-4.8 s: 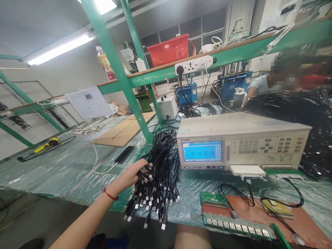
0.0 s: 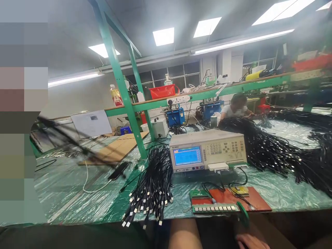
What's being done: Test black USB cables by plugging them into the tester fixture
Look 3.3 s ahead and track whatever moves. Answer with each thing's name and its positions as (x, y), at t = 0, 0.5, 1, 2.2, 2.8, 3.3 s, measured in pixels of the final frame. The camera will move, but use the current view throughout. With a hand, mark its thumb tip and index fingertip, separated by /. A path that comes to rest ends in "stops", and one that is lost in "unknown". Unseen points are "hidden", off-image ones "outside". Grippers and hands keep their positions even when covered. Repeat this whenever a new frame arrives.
bunch of black USB cables: hidden outside hidden (176, 233) (189, 235) (180, 233)
black USB cable: hidden hidden (210, 226) (202, 212) stops

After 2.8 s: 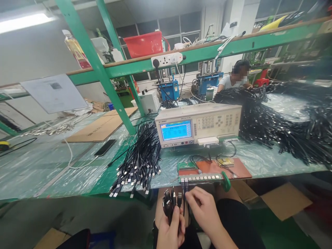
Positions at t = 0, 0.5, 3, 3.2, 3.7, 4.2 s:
bunch of black USB cables: (171, 205) (161, 204) (169, 203) (165, 203) (178, 203) (181, 206)
black USB cable: hidden (195, 194) (191, 188) stops
black USB cable: hidden hidden (201, 193) (207, 190) (198, 185) (199, 187)
left hand: (178, 207)/(183, 211) (170, 205)/(175, 210) (177, 206)/(182, 213) (172, 208)/(178, 212) (181, 207)/(187, 210) (190, 211)/(190, 208)
right hand: (184, 194)/(188, 205) (197, 191)/(192, 201) (202, 192)/(197, 196) (206, 188)/(199, 196) (199, 180)/(197, 198) (187, 208)/(190, 219)

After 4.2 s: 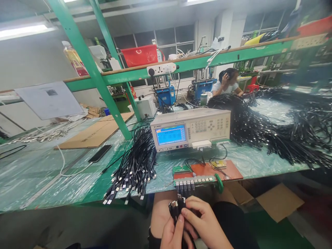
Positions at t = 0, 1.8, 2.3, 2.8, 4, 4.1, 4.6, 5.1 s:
bunch of black USB cables: (176, 210) hidden (179, 212) (183, 213) (184, 209) (182, 209) (185, 210) (187, 211)
black USB cable: (184, 203) (198, 190) stops
black USB cable: hidden hidden hidden (200, 208) (205, 189) stops
black USB cable: hidden hidden hidden hidden (200, 206) (215, 195) (209, 187) (209, 186)
right hand: (182, 211)/(185, 222) (203, 191)/(202, 199) (203, 186)/(203, 196) (200, 210)/(193, 208) (197, 210)/(195, 218) (216, 194)/(206, 200) (211, 186)/(207, 197) (209, 188)/(211, 199)

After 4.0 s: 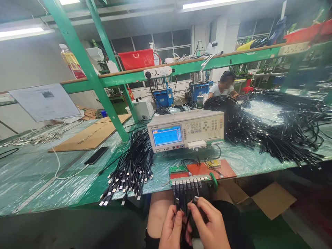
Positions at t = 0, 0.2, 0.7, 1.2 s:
black USB cable: (194, 203) (208, 193) (204, 186) (203, 185)
left hand: (181, 213)/(183, 215) (179, 211)/(179, 218) (184, 212)/(181, 219) (186, 213)/(181, 222)
right hand: (191, 208)/(189, 216) (209, 192)/(201, 198) (206, 185)/(202, 195) (203, 186)/(206, 197)

